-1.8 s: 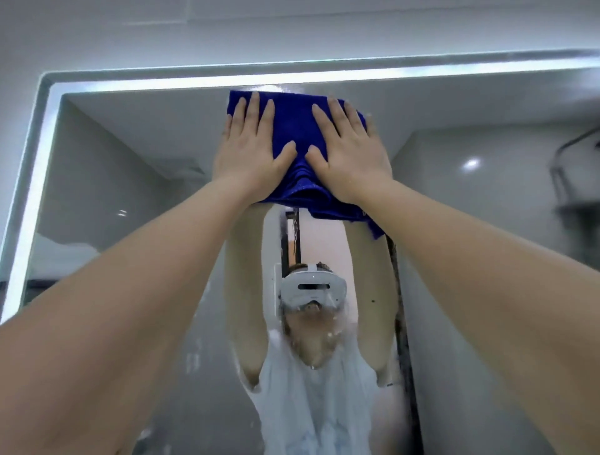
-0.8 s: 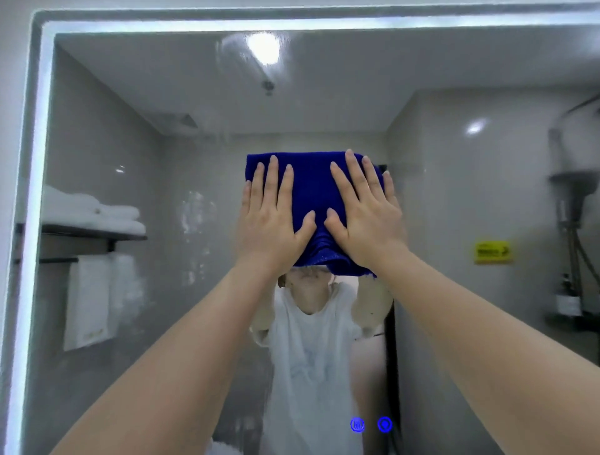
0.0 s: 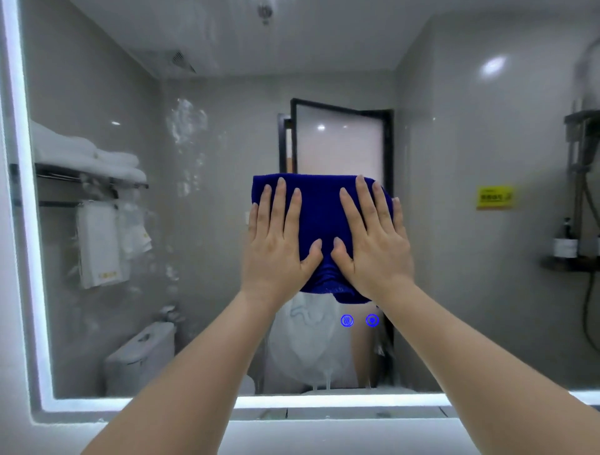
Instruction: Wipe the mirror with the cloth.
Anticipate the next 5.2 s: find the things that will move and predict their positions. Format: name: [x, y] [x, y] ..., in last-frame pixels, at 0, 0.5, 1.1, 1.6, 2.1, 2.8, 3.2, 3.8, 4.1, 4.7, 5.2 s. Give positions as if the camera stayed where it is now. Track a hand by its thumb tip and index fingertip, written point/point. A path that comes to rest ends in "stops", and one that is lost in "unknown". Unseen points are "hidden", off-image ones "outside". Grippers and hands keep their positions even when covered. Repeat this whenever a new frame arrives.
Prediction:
blue cloth: [322, 235] [332, 336] [331, 372] [320, 136] outside outside outside [364, 77] [359, 181] [353, 370] [310, 391]
left hand: [314, 237]/[290, 189] [325, 338]/[304, 290] [326, 375]/[294, 325] [316, 124]/[281, 69] outside outside outside [360, 76]/[336, 15] [356, 186]/[329, 131] [344, 369]/[322, 322] [300, 395]/[277, 347]
right hand: [339, 235]/[347, 188] [347, 337]/[356, 291] [352, 368]/[354, 324] [334, 122]/[344, 73] outside outside outside [381, 69]/[395, 15] [375, 178]/[385, 130] [367, 366]/[375, 324] [329, 384]/[340, 342]

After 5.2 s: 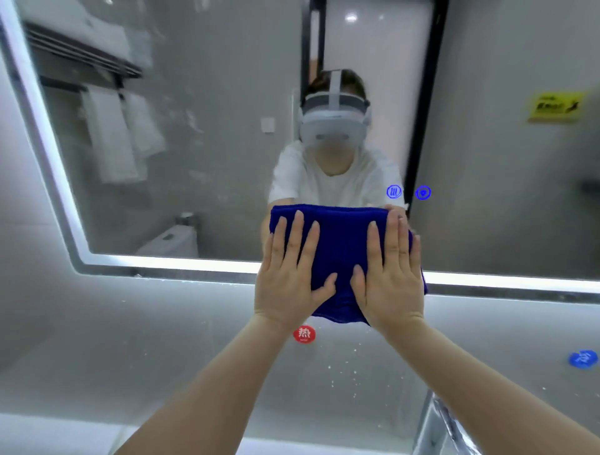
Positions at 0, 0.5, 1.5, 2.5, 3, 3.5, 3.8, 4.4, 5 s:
blue cloth: [342, 262] [163, 200] [221, 231] [412, 218] [317, 210] [202, 182] [200, 182] [207, 222] [212, 25]
left hand: [330, 266]/[310, 218] [154, 201]/[121, 148] [221, 230]/[183, 186] [408, 220]/[389, 166] [304, 216]/[288, 154] [195, 189]/[162, 119] [194, 190]/[158, 120] [203, 230]/[173, 172] [200, 26]/outside
right hand: [361, 258]/[379, 217] [181, 191]/[191, 147] [242, 225]/[231, 184] [431, 211]/[434, 168] [331, 209]/[348, 159] [221, 181]/[237, 129] [223, 183]/[240, 131] [231, 224]/[243, 179] [228, 15]/outside

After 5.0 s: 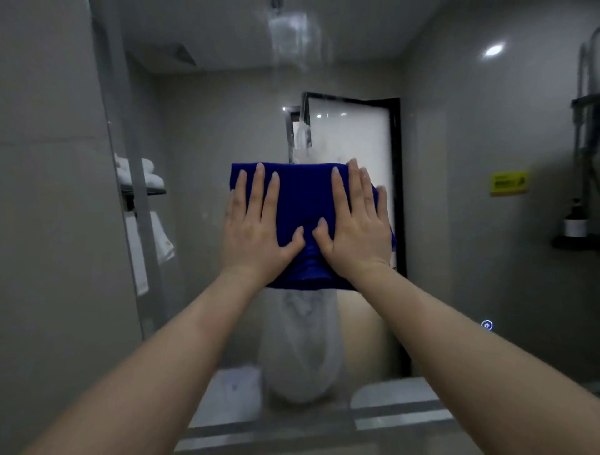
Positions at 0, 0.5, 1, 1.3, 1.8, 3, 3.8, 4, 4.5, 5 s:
blue cloth: [307, 224] [313, 92] [313, 132] [319, 213] [323, 258] [307, 153] [313, 45] [318, 10] outside [320, 31]
left hand: [298, 226]/[269, 174] [305, 89]/[268, 25] [314, 140]/[271, 77] [317, 223]/[278, 168] [321, 267]/[285, 216] [311, 142]/[269, 85] [311, 32]/outside outside outside [312, 13]/outside
right hand: [321, 218]/[339, 169] [327, 79]/[340, 18] [320, 129]/[340, 68] [323, 214]/[345, 161] [331, 258]/[349, 211] [321, 139]/[334, 89] [321, 25]/outside outside outside [330, 3]/outside

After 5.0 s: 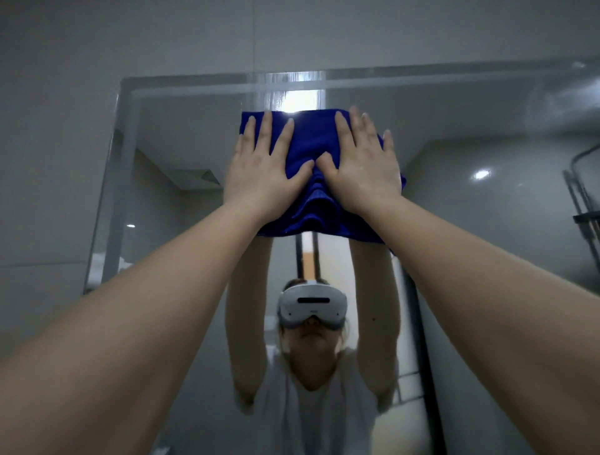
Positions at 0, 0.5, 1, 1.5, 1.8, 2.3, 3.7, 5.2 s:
blue cloth: [317, 172] [320, 233] [327, 309] outside outside outside [165, 318] outside
left hand: [308, 159]/[287, 114] [313, 222]/[287, 171] [318, 304]/[287, 248] outside/[285, 408] outside outside [164, 314]/[131, 254] outside
right hand: [325, 151]/[342, 111] [330, 213]/[347, 164] [336, 293]/[352, 237] outside/[363, 393] outside outside [180, 300]/[209, 248] outside

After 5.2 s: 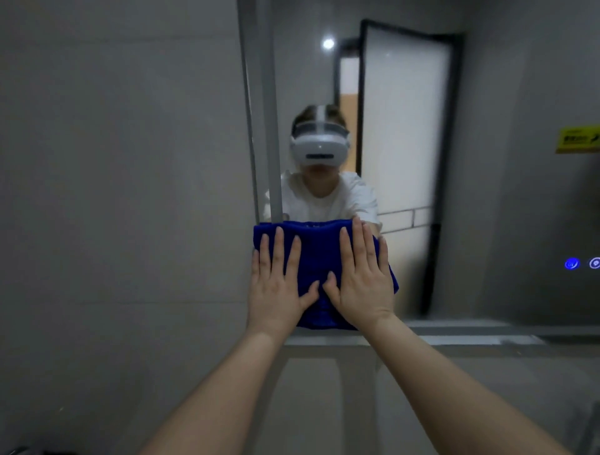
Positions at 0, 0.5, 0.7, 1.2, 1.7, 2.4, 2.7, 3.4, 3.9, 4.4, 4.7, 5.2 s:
blue cloth: [321, 274] [320, 78] [321, 28] [321, 25] outside outside outside [327, 96] outside outside outside outside
left hand: [314, 279]/[291, 231] [319, 72]/[283, 6] [317, 21]/outside [315, 22]/outside outside outside outside [321, 97]/[287, 38] outside outside outside outside
right hand: [332, 267]/[347, 224] [332, 62]/outside [331, 5]/outside [335, 6]/outside outside outside outside [340, 80]/[360, 17] outside outside outside outside

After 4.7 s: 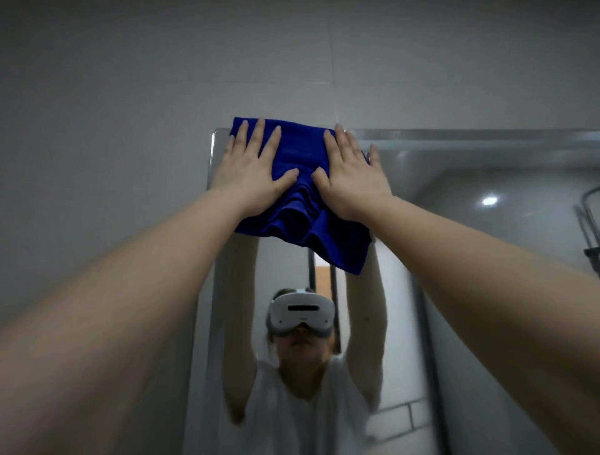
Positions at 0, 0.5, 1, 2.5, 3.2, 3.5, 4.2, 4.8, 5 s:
blue cloth: [303, 185] [442, 180] [416, 187] [569, 282] [589, 277] [428, 252] [289, 287] [370, 424] [385, 422]
left hand: [295, 167]/[275, 121] [446, 169]/[421, 127] [408, 176]/[390, 134] [563, 275]/[543, 219] [581, 258]/[555, 206] [415, 237]/[391, 188] [272, 283]/[240, 234] [351, 423]/[310, 350] [370, 419]/[328, 339]
right hand: [318, 165]/[329, 128] [462, 164]/[472, 131] [429, 167]/[450, 136] outside/[594, 233] outside [444, 235]/[463, 195] [306, 269]/[321, 222] [390, 410]/[401, 347] [404, 404]/[411, 339]

